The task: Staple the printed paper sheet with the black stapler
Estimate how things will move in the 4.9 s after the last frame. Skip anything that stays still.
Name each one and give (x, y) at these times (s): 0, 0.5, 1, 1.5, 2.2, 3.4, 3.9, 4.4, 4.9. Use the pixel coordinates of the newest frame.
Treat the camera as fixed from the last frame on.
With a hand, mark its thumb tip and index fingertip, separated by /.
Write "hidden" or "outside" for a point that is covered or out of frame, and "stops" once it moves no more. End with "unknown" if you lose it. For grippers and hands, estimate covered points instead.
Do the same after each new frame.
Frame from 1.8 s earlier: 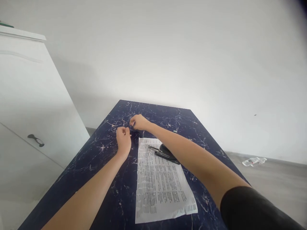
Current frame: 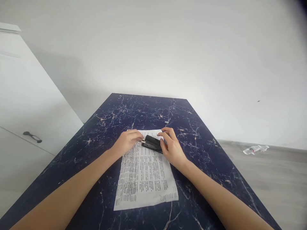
black stapler with orange button: (153, 144) (153, 143) (153, 143) (153, 143) (153, 144) (154, 144) (175, 133) (176, 141) (177, 141)
printed paper sheet: (145, 169) (145, 169) (145, 169) (145, 169) (145, 169) (149, 174) (149, 174) (151, 169) (153, 177)
left hand: (143, 138)/(145, 140) (140, 137)/(141, 133) (144, 141)/(145, 142) (144, 141)/(145, 141) (140, 141)/(141, 141) (144, 142)/(145, 140) (143, 138)/(142, 137) (141, 137)/(141, 136) (145, 140)/(145, 137)
right hand: (162, 139)/(157, 137) (163, 139)/(157, 138) (163, 139)/(157, 139) (163, 139)/(157, 140) (163, 139)/(157, 140) (152, 150)/(152, 144) (174, 134)/(173, 129) (172, 145)/(169, 140) (155, 147)/(149, 138)

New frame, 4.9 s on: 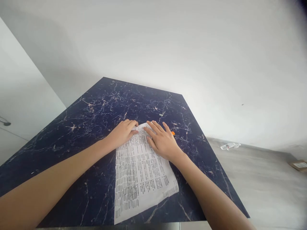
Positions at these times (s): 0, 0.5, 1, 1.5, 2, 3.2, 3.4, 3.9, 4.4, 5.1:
black stapler with orange button: (170, 134) (164, 136) (150, 129) (164, 145) (177, 146) (177, 146) (177, 146) (134, 136) (135, 133) (134, 133)
printed paper sheet: (143, 168) (142, 168) (141, 168) (172, 169) (179, 165) (105, 157) (129, 159) (132, 160) stops
left hand: (138, 131)/(138, 128) (137, 131)/(138, 128) (127, 116)/(130, 117) (119, 112)/(119, 112) (119, 111)/(119, 113) (69, 89)/(76, 92) (102, 101)/(106, 105) (133, 139)/(132, 133) (132, 124)/(134, 124) (107, 104)/(125, 117)
right hand: (148, 138)/(143, 129) (157, 141)/(160, 137) (148, 132)/(151, 133) (164, 147)/(167, 148) (163, 128)/(163, 116) (100, 128)/(90, 125) (121, 130)/(112, 127) (138, 143)/(137, 133) (147, 132)/(141, 128) (145, 132)/(139, 126)

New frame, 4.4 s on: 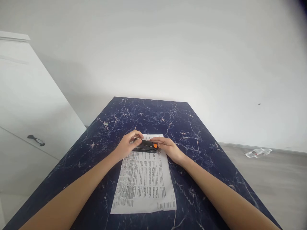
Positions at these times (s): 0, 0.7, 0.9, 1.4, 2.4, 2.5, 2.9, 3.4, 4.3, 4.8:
black stapler with orange button: (145, 146) (144, 146) (145, 146) (147, 138) (150, 149) stops
short silver staple strip: hidden hidden hidden hidden hidden (168, 130) hidden hidden (180, 130) (180, 130)
thin silver staple strip: hidden hidden hidden hidden hidden hidden hidden (129, 132) (133, 136) (135, 143)
left hand: (142, 139)/(144, 138) (120, 123)/(135, 132) (122, 123)/(135, 131) (135, 131)/(138, 129) (142, 140)/(141, 136) (125, 127)/(126, 127) (107, 131)/(112, 124) (131, 132)/(132, 131) (135, 138)/(136, 134) (137, 145)/(141, 145)
right hand: (156, 145)/(150, 141) (154, 145)/(149, 139) (150, 151)/(147, 144) (157, 150)/(148, 146) (156, 145)/(155, 140) (168, 133)/(170, 132) (179, 131)/(179, 132) (173, 131)/(171, 128) (167, 138)/(162, 137) (168, 139)/(162, 138)

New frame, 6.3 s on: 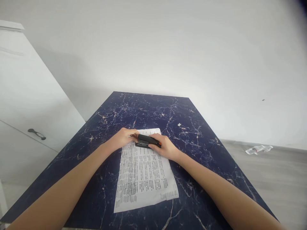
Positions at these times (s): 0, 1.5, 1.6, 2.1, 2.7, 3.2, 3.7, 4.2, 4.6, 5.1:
black stapler with orange button: (148, 141) (173, 137) (172, 138) (172, 140) (173, 139) (171, 141) (147, 144) (186, 157) (190, 155) (190, 155)
printed paper sheet: (144, 169) (144, 164) (144, 165) (143, 168) (144, 172) (145, 174) (144, 173) (188, 179) (190, 172) (156, 166)
left hand: (136, 138)/(139, 138) (139, 133)/(138, 132) (139, 134)/(138, 132) (140, 136)/(139, 133) (143, 138)/(141, 134) (142, 138)/(142, 134) (132, 124)/(134, 126) (132, 124)/(133, 125) (128, 122)/(130, 124) (113, 116)/(117, 118)
right hand: (150, 145)/(148, 140) (172, 141)/(170, 137) (173, 141)/(170, 138) (173, 143)/(170, 140) (159, 137)/(156, 132) (169, 147)/(171, 142) (148, 152)/(148, 148) (187, 162)/(180, 153) (182, 135)/(179, 126) (142, 132)/(144, 121)

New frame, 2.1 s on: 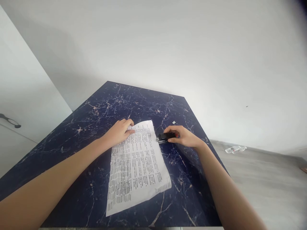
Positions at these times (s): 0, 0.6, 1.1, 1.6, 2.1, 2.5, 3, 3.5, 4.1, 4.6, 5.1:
black stapler with orange button: (167, 137) (167, 136) (166, 138) (142, 139) (178, 153) (182, 152) (182, 152) (182, 152) (182, 152) (141, 135) (140, 135)
printed paper sheet: (137, 164) (137, 168) (138, 170) (137, 169) (180, 175) (181, 169) (148, 162) (106, 159) (137, 162) stops
left hand: (134, 131)/(133, 128) (137, 133)/(135, 129) (137, 134)/(136, 130) (127, 118)/(129, 120) (127, 118)/(127, 119) (123, 115)/(124, 117) (106, 107)/(111, 110) (78, 102)/(85, 104) (124, 127)/(130, 131) (127, 146)/(134, 130) (134, 142)/(138, 131)
right hand: (168, 139)/(165, 137) (154, 133)/(152, 128) (163, 143)/(165, 139) (143, 148)/(143, 144) (179, 159)/(173, 150) (176, 133)/(174, 124) (137, 127)/(139, 116) (98, 125)/(89, 121) (139, 123)/(136, 125) (148, 140)/(145, 133) (153, 135)/(145, 131)

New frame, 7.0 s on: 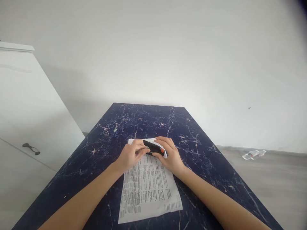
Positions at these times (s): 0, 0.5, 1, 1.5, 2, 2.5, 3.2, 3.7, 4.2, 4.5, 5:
thin silver staple strip: hidden hidden hidden (127, 134) (135, 140) (138, 146) hidden hidden hidden hidden hidden
left hand: (148, 150)/(144, 146) (148, 153)/(148, 149) (117, 134)/(119, 133) (126, 134)/(129, 134) (136, 139)/(136, 140) (140, 147)/(141, 145) (140, 147)/(141, 145) (138, 148)/(140, 145) (133, 148)/(138, 147) (139, 152)/(140, 152) (147, 153)/(147, 148)
right hand: (155, 153)/(154, 143) (157, 156)/(152, 154) (181, 136)/(182, 134) (182, 136)/(182, 132) (182, 137)/(181, 133) (181, 137)/(181, 134) (181, 137)/(180, 135) (180, 134)/(179, 133) (158, 152)/(156, 148) (158, 154)/(154, 148) (157, 156)/(153, 149)

